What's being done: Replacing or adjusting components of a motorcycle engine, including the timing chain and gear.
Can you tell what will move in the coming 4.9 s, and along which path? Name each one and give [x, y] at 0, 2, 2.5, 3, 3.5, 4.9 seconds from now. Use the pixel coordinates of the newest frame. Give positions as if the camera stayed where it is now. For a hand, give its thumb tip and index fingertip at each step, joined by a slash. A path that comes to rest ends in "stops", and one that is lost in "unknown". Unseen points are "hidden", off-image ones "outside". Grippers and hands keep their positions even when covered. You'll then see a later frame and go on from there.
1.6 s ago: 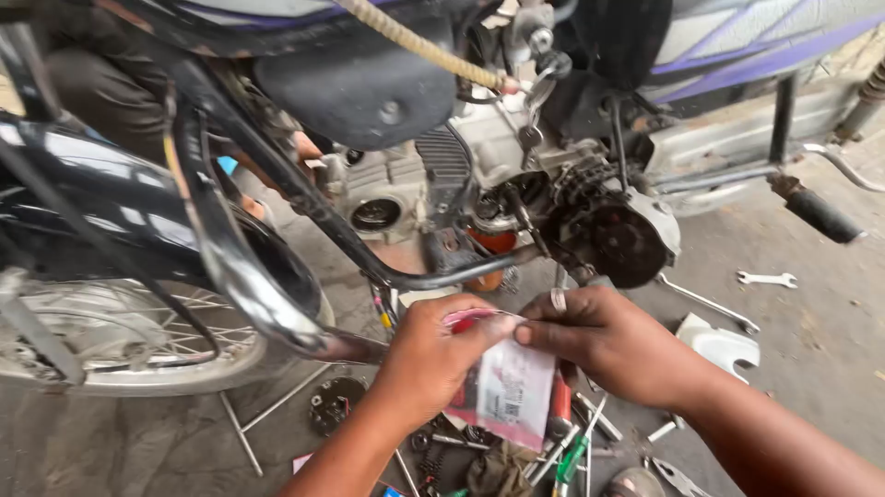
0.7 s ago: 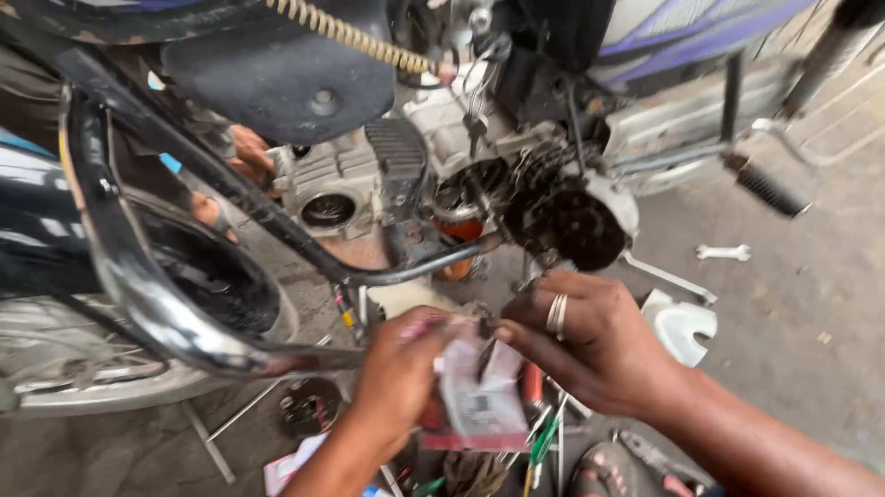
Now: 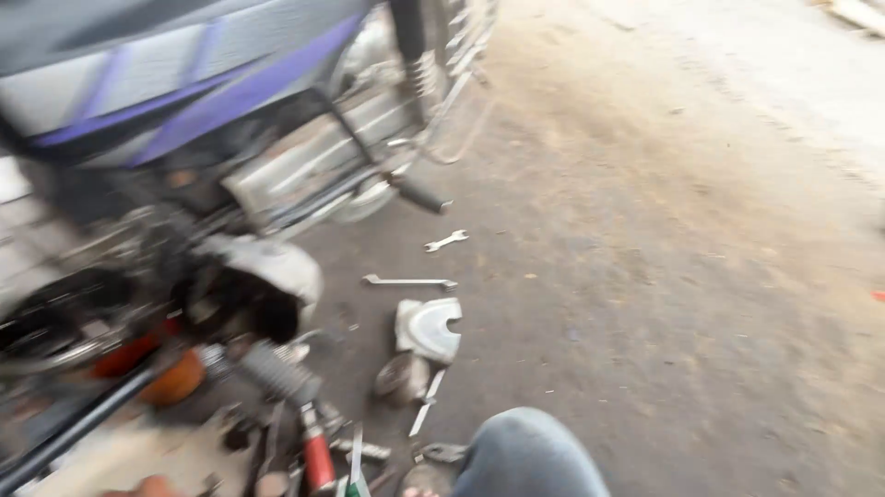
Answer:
metal timing chain: hidden [214, 313] [164, 421] outside [43, 468] hidden
thin red wire: hidden outside outside outside hidden [25, 485]
right hand: outside/[151, 480] [213, 275]/[200, 261] [169, 375]/[154, 357] [261, 427]/[272, 402] outside [193, 439]/[173, 403]

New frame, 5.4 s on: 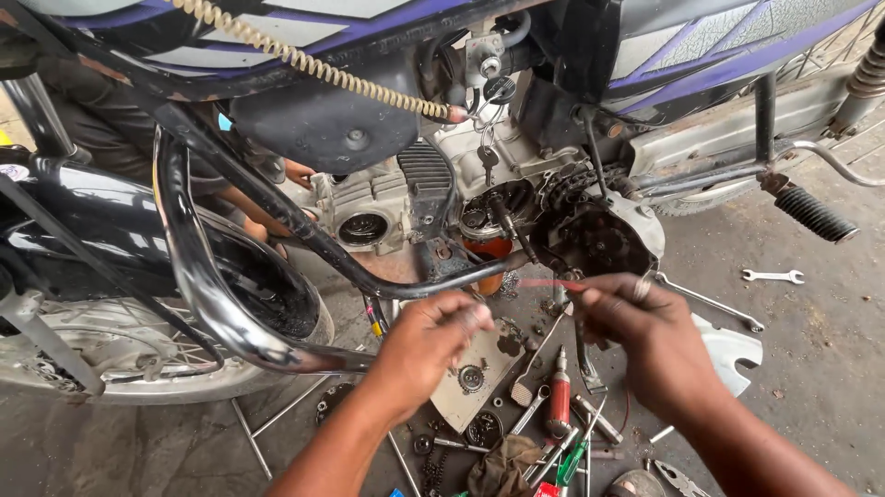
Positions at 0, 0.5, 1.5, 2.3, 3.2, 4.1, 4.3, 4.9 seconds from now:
metal timing chain: [467, 324] [485, 329] [509, 344] [496, 379] hidden [653, 389] [664, 368] [660, 286]
thin red wire: [546, 283] [516, 312] [522, 327] [507, 349] [437, 263] [415, 269] [552, 231] [542, 291]
left hand: [486, 317]/[493, 331] [449, 290]/[491, 267] [479, 305]/[513, 291] [511, 314]/[521, 300] [450, 277]/[500, 253] [322, 216]/[356, 188] [353, 234]/[381, 226] [461, 296]/[463, 302]
right hand: [585, 301]/[569, 301] [543, 328]/[529, 326] [523, 340]/[508, 346] [505, 377]/[494, 363] [489, 393]/[500, 381] [620, 307]/[610, 312] [674, 280]/[655, 284] [671, 299]/[670, 294]

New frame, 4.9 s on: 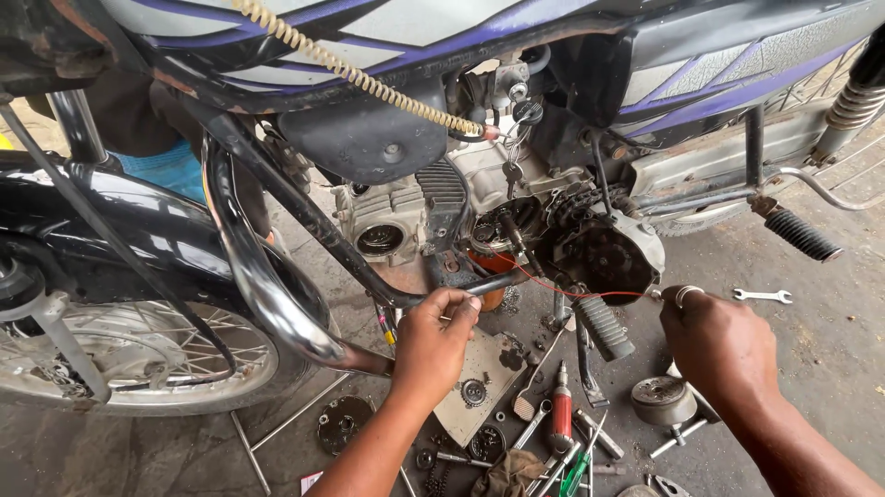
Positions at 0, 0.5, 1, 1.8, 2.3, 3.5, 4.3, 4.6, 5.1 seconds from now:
metal timing chain: [655, 294] [652, 311] [648, 328] [608, 346] [589, 330] hidden [511, 300] [501, 304] [525, 266]
thin red wire: [560, 289] [562, 253] [573, 261] [562, 236] [544, 232] [505, 227] hidden hidden [395, 230]
left hand: [476, 297]/[477, 304] [482, 292]/[479, 295] [509, 224]/[507, 227] [493, 225]/[494, 219] [497, 230]/[497, 224] [390, 262]/[392, 243] [421, 276]/[416, 252] [426, 252]/[426, 237] [395, 251]/[398, 239]
right hand: [665, 306]/[665, 301] [642, 246]/[652, 261] [649, 275]/[644, 274] [617, 260]/[605, 257] [587, 247]/[579, 238] [508, 235]/[497, 229] [505, 236]/[493, 225] [499, 233]/[489, 225] [544, 299]/[545, 291]

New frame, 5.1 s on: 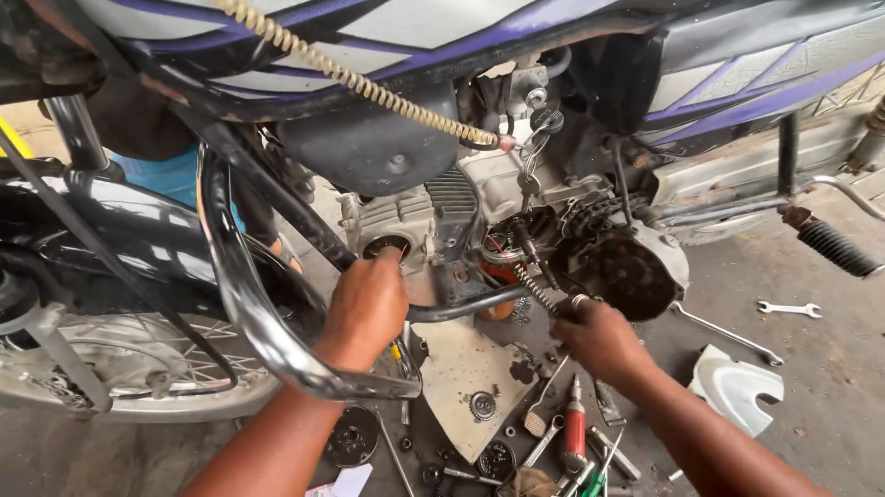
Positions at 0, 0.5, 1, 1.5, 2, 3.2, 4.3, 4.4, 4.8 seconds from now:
metal timing chain: [534, 287] [525, 237] [517, 232] [576, 209] [539, 222] [548, 210] [527, 223] stops
thin red wire: [393, 253] [390, 247] [386, 248] [409, 226] hidden hidden [384, 240] hidden hidden
left hand: [393, 275]/[397, 262] [362, 266]/[358, 261] [362, 260]/[353, 265] [430, 223]/[424, 238] [416, 255]/[412, 252] [405, 270]/[401, 269] [337, 278]/[345, 260] [366, 289]/[378, 275] [432, 277]/[430, 271]
right hand: [554, 324]/[555, 314] [550, 249]/[553, 246] [561, 245]/[563, 233] [612, 196]/[615, 201] [594, 200]/[587, 209] [612, 176]/[602, 179] [559, 228]/[567, 225] [559, 223]/[565, 225] [562, 220]/[558, 223]

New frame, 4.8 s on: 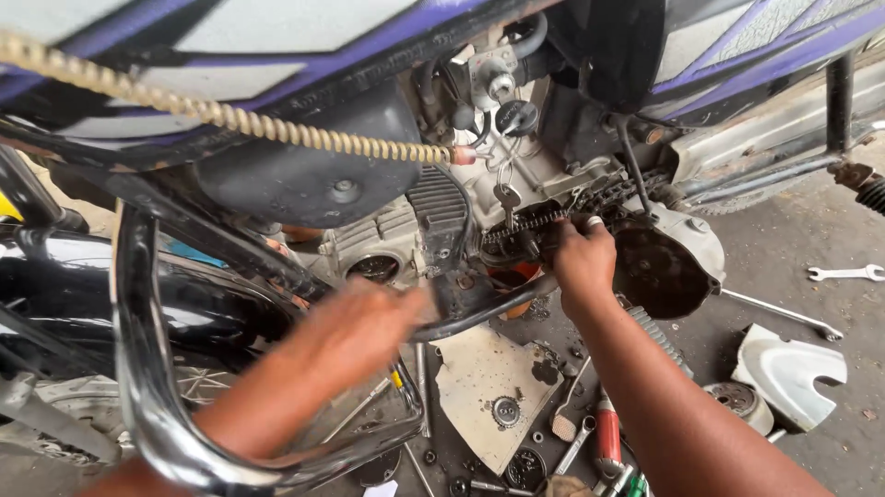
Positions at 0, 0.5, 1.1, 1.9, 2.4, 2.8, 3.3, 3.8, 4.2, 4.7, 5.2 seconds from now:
metal timing chain: [526, 225] [525, 227] [494, 258] [498, 243] [493, 244] [498, 239] [485, 243] [487, 242] [491, 238] stops
thin red wire: hidden hidden hidden [367, 275] hidden hidden hidden [355, 286] [344, 275] [350, 275] [336, 264]
left hand: [406, 314]/[405, 305] [358, 286]/[370, 268] [363, 284]/[362, 277] [325, 292]/[325, 274] [333, 338]/[326, 336] [330, 286]/[322, 280] [313, 275]/[307, 274] [298, 282]/[289, 290] [298, 285]/[299, 283] [303, 283]/[302, 285] [285, 280]/[287, 281]
right hand: [560, 219]/[556, 222] [565, 231]/[569, 237] [494, 282]/[498, 268] [488, 281]/[497, 249] [487, 286]/[504, 255] [495, 282]/[507, 254] [487, 299]/[509, 263] [480, 291]/[492, 241] [480, 292]/[494, 241] [482, 299]/[489, 239] [480, 300]/[491, 243]

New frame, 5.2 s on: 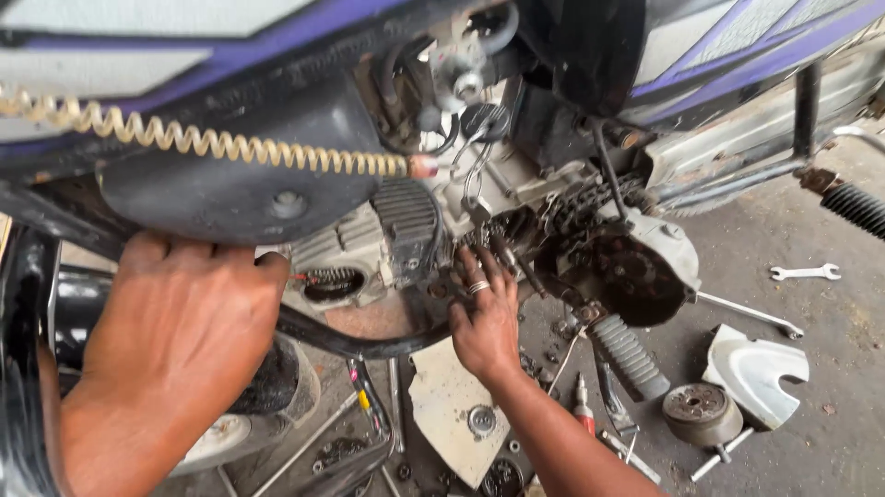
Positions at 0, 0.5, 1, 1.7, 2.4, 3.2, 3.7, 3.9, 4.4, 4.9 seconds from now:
metal timing chain: [467, 240] [470, 241] [469, 243] [468, 242] [466, 237] [474, 238] [471, 247] [470, 244] [481, 239] [483, 231]
thin red wire: [297, 277] [298, 280] [322, 283] [304, 281] [286, 274] [306, 276] [312, 281] [306, 280] [308, 272] [316, 267]
left hand: [239, 298]/[241, 298] [246, 307]/[253, 297] [270, 301]/[274, 296] [252, 305]/[253, 299] [230, 295]/[232, 291] [249, 307]/[252, 304] [258, 304]/[261, 296] [257, 303]/[263, 292] [259, 301]/[262, 288] [265, 297]/[274, 281]
right hand: [456, 309]/[467, 249] [455, 307]/[474, 249] [452, 314]/[478, 245] [450, 299]/[469, 245] [451, 306]/[487, 239] [443, 305]/[475, 244] [451, 312]/[477, 246] [452, 306]/[477, 248] [525, 242]/[520, 232] [514, 235]/[508, 232]

